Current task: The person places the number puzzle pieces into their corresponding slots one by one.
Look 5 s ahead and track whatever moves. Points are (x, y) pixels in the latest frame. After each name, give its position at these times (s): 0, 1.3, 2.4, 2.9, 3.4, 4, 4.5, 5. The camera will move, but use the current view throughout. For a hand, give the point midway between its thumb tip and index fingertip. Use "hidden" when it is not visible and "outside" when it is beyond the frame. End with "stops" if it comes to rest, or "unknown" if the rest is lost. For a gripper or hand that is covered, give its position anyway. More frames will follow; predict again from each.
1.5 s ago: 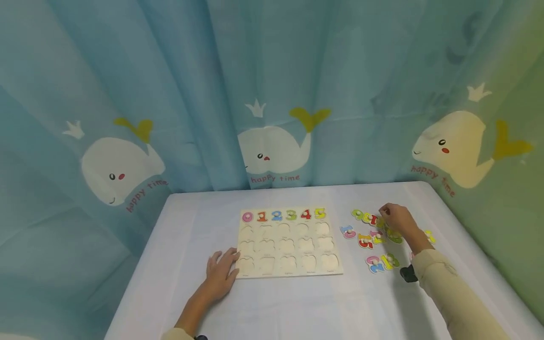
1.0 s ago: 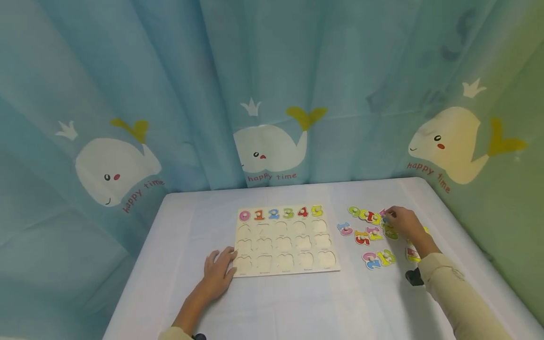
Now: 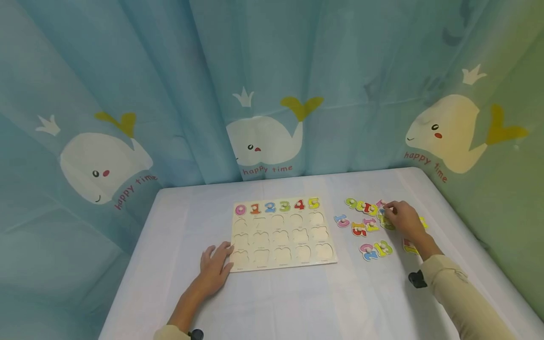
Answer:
green number 6 puzzle piece: (350, 203) (350, 202) (299, 220) (291, 225) (265, 228) (244, 228) (239, 225) (239, 225)
right hand: (387, 210) (351, 202) (300, 224) (294, 233) (270, 236) (250, 233) (243, 231) (244, 232)

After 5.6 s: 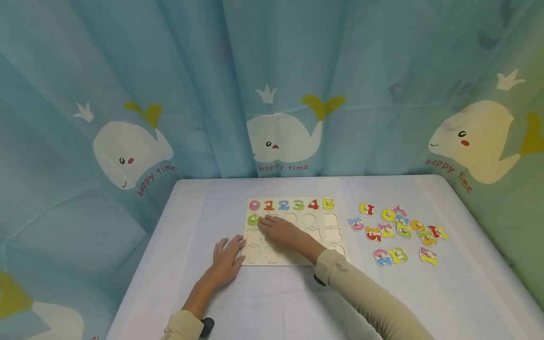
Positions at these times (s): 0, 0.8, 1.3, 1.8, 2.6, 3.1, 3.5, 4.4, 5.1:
pink number 7 puzzle piece: (400, 212) (400, 212) (400, 212) (396, 208) (390, 203) (355, 213) (339, 218) (295, 223) (278, 221)
right hand: (262, 230) (296, 224) (346, 213) (393, 208) (394, 204) (359, 212) (342, 218) (296, 223) (279, 222)

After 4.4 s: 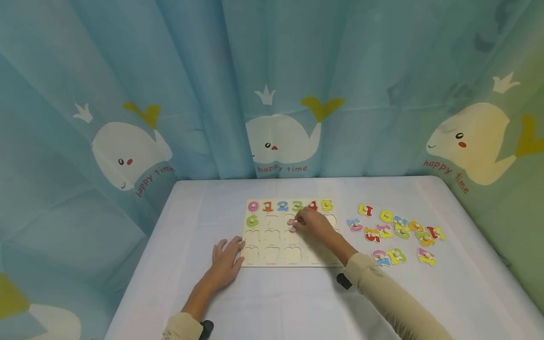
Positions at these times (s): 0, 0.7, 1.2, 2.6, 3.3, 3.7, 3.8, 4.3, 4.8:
pink number 7 puzzle piece: (293, 224) (277, 222) (271, 220) stops
yellow number 8 puzzle piece: (387, 216) (387, 216) (387, 216) (387, 216) (387, 217) (386, 217) (386, 217) (383, 210) (329, 219)
right hand: (295, 224) (278, 223) (271, 221) (323, 207) (384, 216) (388, 217) (388, 217) (384, 212) (332, 220)

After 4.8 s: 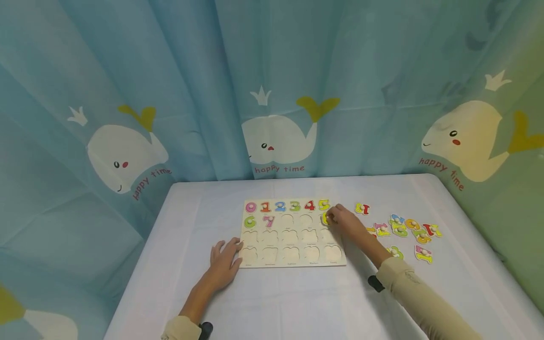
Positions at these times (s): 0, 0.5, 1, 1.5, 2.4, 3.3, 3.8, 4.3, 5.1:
yellow number 8 puzzle piece: (326, 218) (298, 222) (286, 220) stops
right hand: (329, 219) (299, 223) (287, 221) (286, 221) (291, 217) (348, 212) (374, 212) (408, 222) (401, 236)

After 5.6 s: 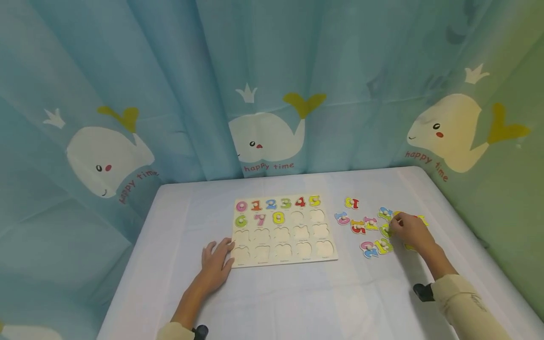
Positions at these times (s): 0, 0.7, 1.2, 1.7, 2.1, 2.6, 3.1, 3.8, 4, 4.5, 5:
orange number 9 puzzle piece: (398, 214) (399, 216) (387, 212) (326, 222) (310, 219) (299, 217) stops
blue and pink number 10 puzzle piece: (342, 218) (342, 218) (342, 218) (342, 218) (342, 218) (342, 218) (342, 218) (342, 218) (342, 218) (342, 218) (328, 216)
right hand: (396, 224) (405, 218) (390, 216) (330, 225) (312, 223) (300, 220) (298, 220) (302, 219) (317, 216) (344, 220) (333, 219)

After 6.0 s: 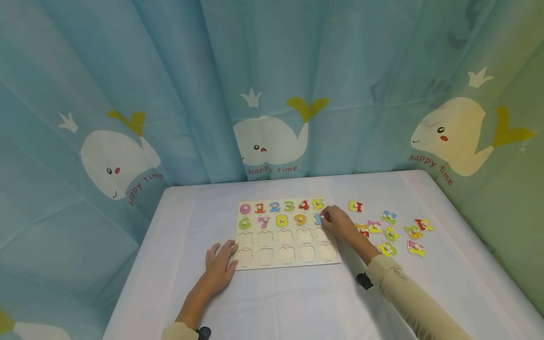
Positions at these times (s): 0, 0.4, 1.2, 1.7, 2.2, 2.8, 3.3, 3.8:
right hand: (322, 219) (321, 219) (322, 218) (348, 215) (400, 216) (431, 229) (431, 229) (423, 224)

